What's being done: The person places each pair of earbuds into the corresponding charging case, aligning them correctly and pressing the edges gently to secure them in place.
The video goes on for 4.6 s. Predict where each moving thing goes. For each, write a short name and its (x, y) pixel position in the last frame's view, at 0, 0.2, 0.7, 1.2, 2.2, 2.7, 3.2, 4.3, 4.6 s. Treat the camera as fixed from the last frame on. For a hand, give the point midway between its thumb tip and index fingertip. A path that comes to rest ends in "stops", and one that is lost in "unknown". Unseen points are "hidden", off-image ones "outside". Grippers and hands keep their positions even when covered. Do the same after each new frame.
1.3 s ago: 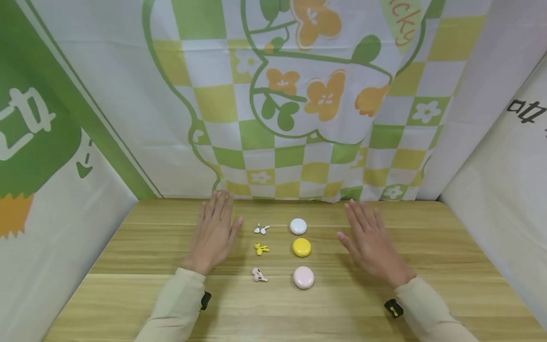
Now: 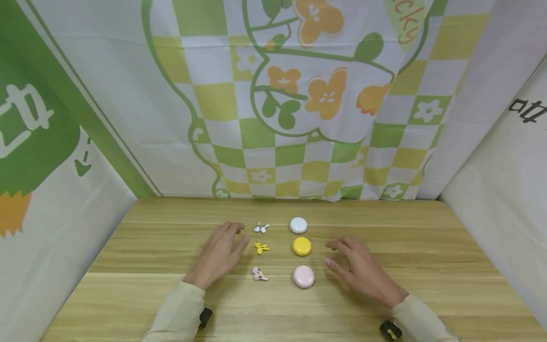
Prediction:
pink round charging case: (303, 276) (303, 276) (303, 276) (303, 276) (303, 276) (304, 277) (305, 267) (303, 255) (301, 256)
left hand: (240, 230) (242, 234) (247, 238) (254, 242) (263, 250) (269, 251) (274, 250) (288, 251) (290, 253)
right hand: (317, 251) (313, 256) (306, 267) (301, 271) (296, 275) (297, 277) (298, 268) (296, 256) (295, 257)

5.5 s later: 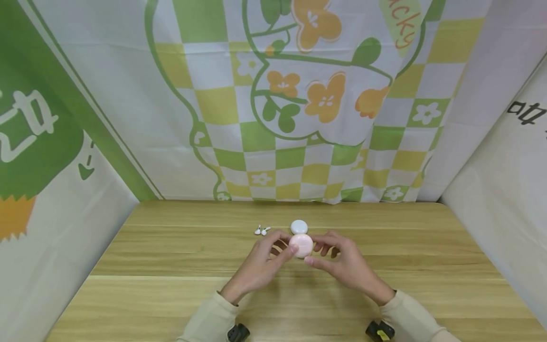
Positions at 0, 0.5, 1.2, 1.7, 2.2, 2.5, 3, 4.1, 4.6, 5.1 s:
left hand: (290, 244) (292, 244) (294, 243) (295, 242) (294, 239) (292, 239) (269, 245) (255, 279) stops

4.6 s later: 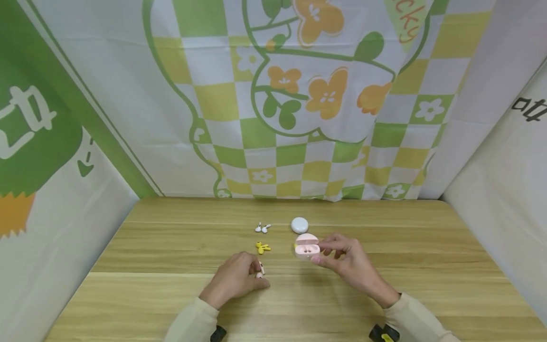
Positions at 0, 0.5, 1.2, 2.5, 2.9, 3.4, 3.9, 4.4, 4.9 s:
pink earbud: (260, 276) (261, 276) (264, 271) (270, 249) (275, 241) (291, 243) (300, 246) (304, 251) (305, 251)
left hand: (258, 276) (258, 279) (260, 274) (267, 250) (272, 243) (288, 244) (297, 248) stops
right hand: (304, 252) (303, 253) (303, 253) (302, 253) (301, 254) (297, 256) stops

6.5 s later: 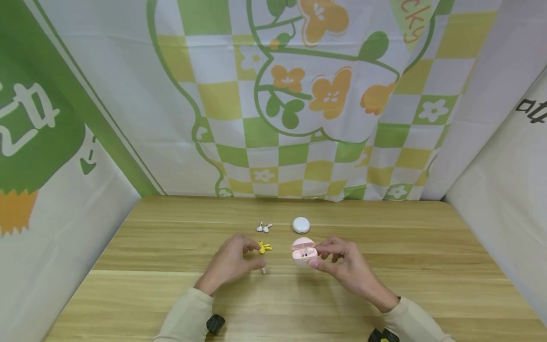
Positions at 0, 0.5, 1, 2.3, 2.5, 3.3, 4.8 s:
pink earbud: (263, 270) (260, 264) (260, 264) (277, 239) (284, 239) (295, 244) (297, 248)
left hand: (257, 254) (258, 262) (258, 267) (275, 242) (282, 241) (294, 246) (287, 249)

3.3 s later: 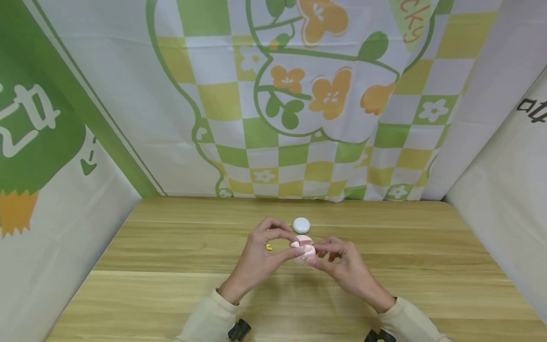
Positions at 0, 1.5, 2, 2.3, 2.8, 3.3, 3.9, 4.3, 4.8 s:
left hand: (294, 246) (287, 250) (284, 244) (283, 237) (289, 242) (293, 244) (294, 248) stops

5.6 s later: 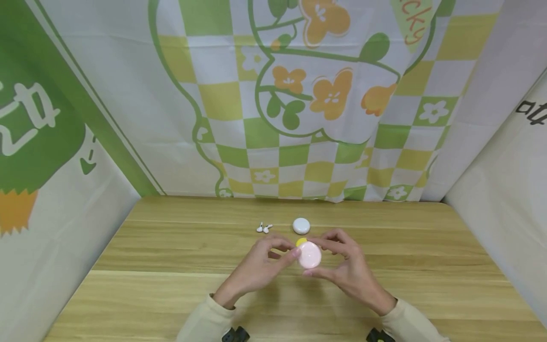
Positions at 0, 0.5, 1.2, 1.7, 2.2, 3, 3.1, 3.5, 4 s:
pink round charging case: (309, 255) (321, 248) (345, 238) (355, 238) (359, 235) (354, 229) (353, 228) (349, 226) (345, 224)
left hand: (292, 251) (283, 247) (272, 246) (265, 245) stops
right hand: (299, 256) (311, 248) (333, 238) (345, 237) (349, 235) (344, 228) (342, 227) (338, 225) (335, 223)

